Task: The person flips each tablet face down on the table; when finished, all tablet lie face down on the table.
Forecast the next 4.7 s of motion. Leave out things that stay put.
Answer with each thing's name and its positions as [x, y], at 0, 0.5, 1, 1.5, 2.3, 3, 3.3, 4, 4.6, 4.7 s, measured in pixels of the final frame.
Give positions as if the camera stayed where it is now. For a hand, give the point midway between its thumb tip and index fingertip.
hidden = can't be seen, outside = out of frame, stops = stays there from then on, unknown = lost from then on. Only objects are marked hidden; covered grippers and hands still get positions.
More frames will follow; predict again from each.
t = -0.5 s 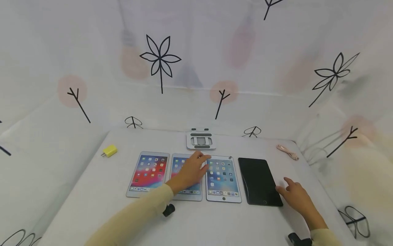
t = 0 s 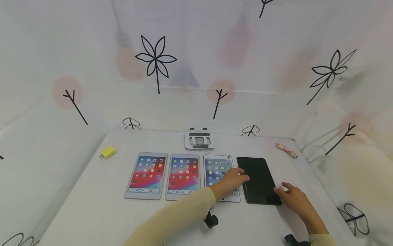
dark gray tablet: [259, 180] [259, 180] [262, 179] [258, 174] [259, 171] [258, 177] stops
left hand: [252, 175] [257, 175] [256, 171] [265, 170] [255, 166] [253, 179] [254, 180] [256, 180] [214, 164] [214, 166]
right hand: [285, 187] [287, 188] [283, 185] [274, 177] [275, 187] [280, 191] [280, 191] [279, 194] [255, 185] [249, 184]

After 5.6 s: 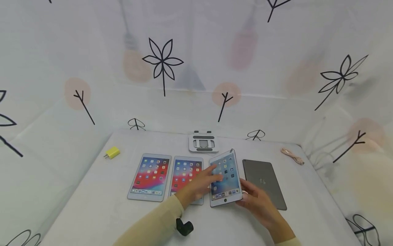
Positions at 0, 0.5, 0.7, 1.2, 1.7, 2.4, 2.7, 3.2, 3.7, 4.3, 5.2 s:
gold tablet with blue screen: [225, 178] [220, 175] [221, 173] [226, 169] [227, 174] [228, 179] stops
left hand: [225, 172] [230, 168] [230, 167] [223, 164] [221, 173] [220, 179] [221, 178] [208, 171] [179, 168] [182, 168] [189, 164]
right hand: [245, 188] [231, 184] [230, 183] [241, 184] [245, 190] [248, 195] [248, 196] [234, 187] [210, 179] [208, 179] [196, 176]

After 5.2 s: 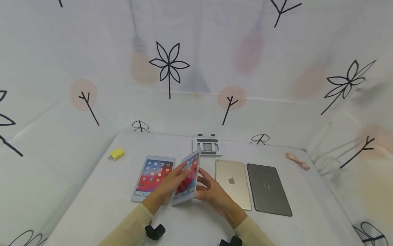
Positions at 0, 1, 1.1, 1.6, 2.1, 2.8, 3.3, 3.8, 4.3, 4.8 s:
gold tablet with red and blue screen: [187, 178] [190, 169] [190, 168] [192, 170] [193, 175] stops
left hand: [194, 167] [186, 156] [185, 155] [185, 161] [182, 167] [183, 168] [182, 169] [183, 169] [146, 158] [141, 167]
right hand: [201, 180] [203, 182] [207, 182] [211, 183] [211, 188] [210, 189] [211, 192] [211, 193] [191, 179] [176, 176]

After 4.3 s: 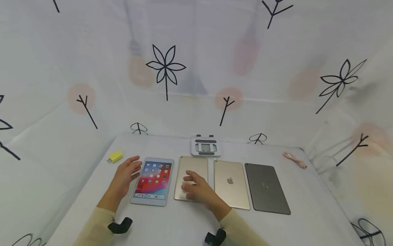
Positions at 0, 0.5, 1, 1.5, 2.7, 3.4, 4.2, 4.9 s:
gold tablet with red and blue screen: [153, 181] [153, 181] [153, 181] [151, 178] [151, 168] [151, 168] [154, 173] [154, 175]
left hand: [144, 160] [139, 169] [147, 170] [152, 167] [146, 158] [143, 159] [141, 167] [141, 167]
right hand: [189, 179] [174, 177] [173, 176] [167, 176] [161, 176] [169, 180] [170, 184] [170, 186]

